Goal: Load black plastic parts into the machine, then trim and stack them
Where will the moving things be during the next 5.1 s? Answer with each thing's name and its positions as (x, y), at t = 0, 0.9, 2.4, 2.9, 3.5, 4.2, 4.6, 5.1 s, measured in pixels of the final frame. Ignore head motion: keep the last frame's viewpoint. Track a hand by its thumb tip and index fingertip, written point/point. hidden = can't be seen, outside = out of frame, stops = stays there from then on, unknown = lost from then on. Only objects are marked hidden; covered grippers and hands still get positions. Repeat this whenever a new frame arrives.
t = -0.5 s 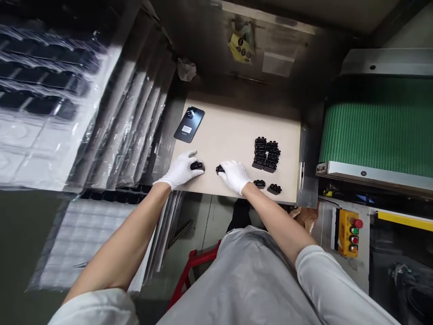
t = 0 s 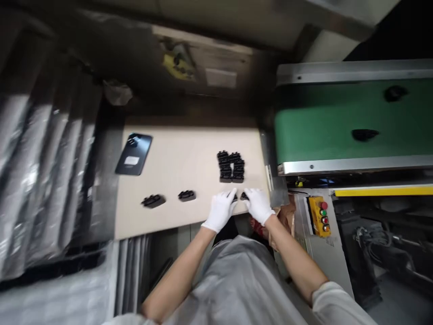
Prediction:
black plastic plug housing: (235, 197) outside hidden hidden outside hidden hidden outside
black plastic plug housing: (245, 196) outside hidden hidden hidden hidden hidden hidden
left hand: (236, 203)/(236, 191) outside outside outside outside (418, 248)/(414, 231) (372, 258)/(372, 257) (356, 249)/(352, 251)
right hand: (245, 202)/(242, 193) outside outside/(429, 269) outside outside outside/(430, 238) outside/(428, 237) outside

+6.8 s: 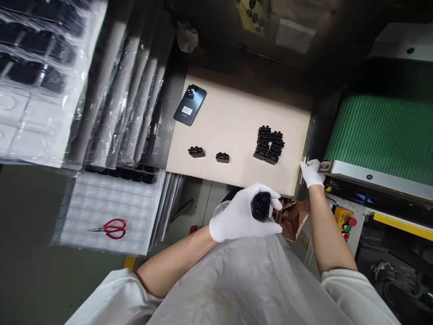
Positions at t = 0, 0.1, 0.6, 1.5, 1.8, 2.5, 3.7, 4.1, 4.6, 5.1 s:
black plastic plug housing: (260, 205) (260, 207) (266, 211) (267, 213) (279, 222) (285, 236) (279, 242) (287, 248) (292, 253) (299, 231)
slim pale trimming knife: (304, 168) (303, 165) (305, 185) (282, 270) (290, 264) (327, 252) (280, 249) (289, 252) (298, 256) (307, 260)
left hand: (280, 229)/(276, 205) (281, 233)/(277, 205) (287, 243)/(284, 210) (274, 232)/(273, 216) (286, 243)/(286, 224) (296, 260)/(297, 231) (281, 248)/(285, 245) (283, 254)/(285, 249) (288, 253)/(289, 249) (316, 264)/(308, 233)
right hand: (301, 164)/(307, 164) (299, 165)/(304, 165) (300, 186)/(300, 191) (275, 233)/(271, 233) (295, 280)/(295, 294) (331, 268)/(318, 275) (289, 260)/(284, 263) (294, 256)/(289, 271) (303, 259)/(299, 278) (322, 239)/(304, 241)

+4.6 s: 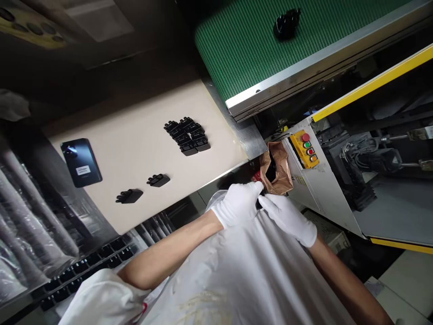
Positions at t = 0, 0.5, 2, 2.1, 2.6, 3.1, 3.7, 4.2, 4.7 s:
black plastic plug housing: (260, 199) (223, 180) (318, 187) (341, 179) outside outside outside hidden hidden
slim pale trimming knife: (264, 197) (276, 193) (241, 137) stops
left hand: (257, 202)/(256, 198) (249, 193)/(233, 176) (337, 193)/(322, 188) (362, 185)/(345, 177) outside outside outside outside (257, 211)/(252, 215)
right hand: (259, 197)/(268, 212) (268, 169)/(262, 182) (314, 192)/(309, 182) (341, 184)/(330, 176) (393, 191)/(376, 186) (361, 199)/(349, 195) (356, 196)/(346, 192) (347, 184)/(338, 184) (305, 157)/(306, 146)

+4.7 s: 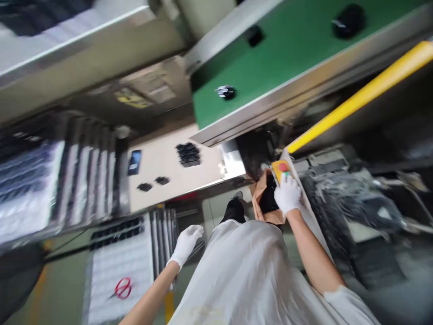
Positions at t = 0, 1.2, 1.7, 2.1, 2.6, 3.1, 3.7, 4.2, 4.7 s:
black plastic plug housing: (144, 187) (132, 198) (131, 219) (154, 231) (141, 257) (80, 232) (22, 199) stops
black air blow gun: hidden hidden (219, 199) (189, 221) (189, 221) (181, 205) (182, 200) (184, 203) (194, 215)
left hand: (209, 226)/(206, 229) (129, 199)/(134, 198) (123, 220)/(133, 219) (155, 232)/(157, 230) (131, 266)/(146, 256) (67, 236)/(73, 231) (8, 199)/(6, 203) outside/(3, 203) (161, 178)/(160, 176)

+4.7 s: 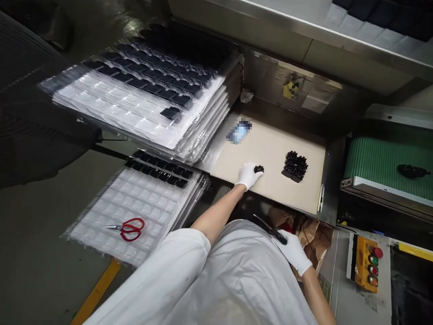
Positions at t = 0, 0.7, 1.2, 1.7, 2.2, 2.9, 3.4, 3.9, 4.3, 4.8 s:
black plastic plug housing: (258, 169) (240, 229) (208, 217) (160, 188) (175, 193) stops
bunch of black plastic parts: (295, 166) (295, 166) (295, 166) (295, 166) (295, 166) (295, 166) (295, 166) (293, 169) (292, 183) (299, 184)
black air blow gun: (276, 235) (292, 242) (264, 226) (237, 192) (297, 221) (315, 229) hidden hidden hidden hidden
left hand: (263, 172)/(260, 168) (243, 236)/(245, 221) (209, 213)/(211, 209) (159, 193)/(160, 193) (177, 191)/(176, 193) (201, 197)/(197, 192) (292, 157)/(286, 152) (299, 154)/(298, 156) (297, 171)/(297, 171) (281, 159)/(278, 157)
right hand: (273, 237)/(272, 236) (289, 248)/(294, 253) (254, 233)/(260, 236) (228, 195)/(234, 190) (305, 218)/(313, 216) (314, 222)/(316, 224) (324, 227)/(324, 223) (299, 159)/(296, 155) (300, 174)/(297, 171) (391, 158)/(386, 162)

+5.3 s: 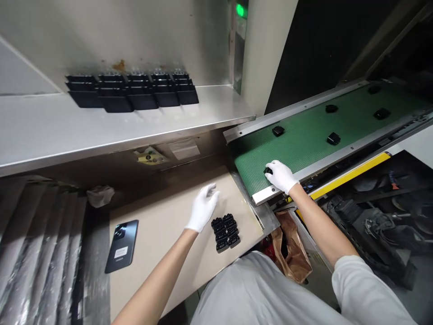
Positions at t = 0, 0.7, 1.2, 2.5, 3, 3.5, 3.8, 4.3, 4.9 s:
black plastic plug housing: (269, 171) (259, 181) (248, 192) (168, 249) (188, 269) (185, 273) (190, 257) (190, 255) (186, 278)
black plastic plug housing: (278, 131) (275, 131) (191, 239) (138, 264) (149, 284) (168, 281) (174, 264) (161, 267) (150, 290)
left hand: (219, 192)/(217, 185) (275, 139)/(279, 130) (201, 243)/(193, 223) (151, 266)/(148, 245) (164, 289)/(162, 261) (178, 283)/(174, 254) (178, 277)/(185, 237) (167, 279)/(171, 240) (167, 295)/(156, 255)
right hand: (267, 174)/(266, 170) (271, 166)/(276, 164) (245, 198)/(241, 179) (161, 259)/(176, 232) (179, 278)/(190, 251) (189, 275)/(178, 251) (193, 264)/(188, 233) (189, 264)/(193, 241) (182, 283)/(189, 250)

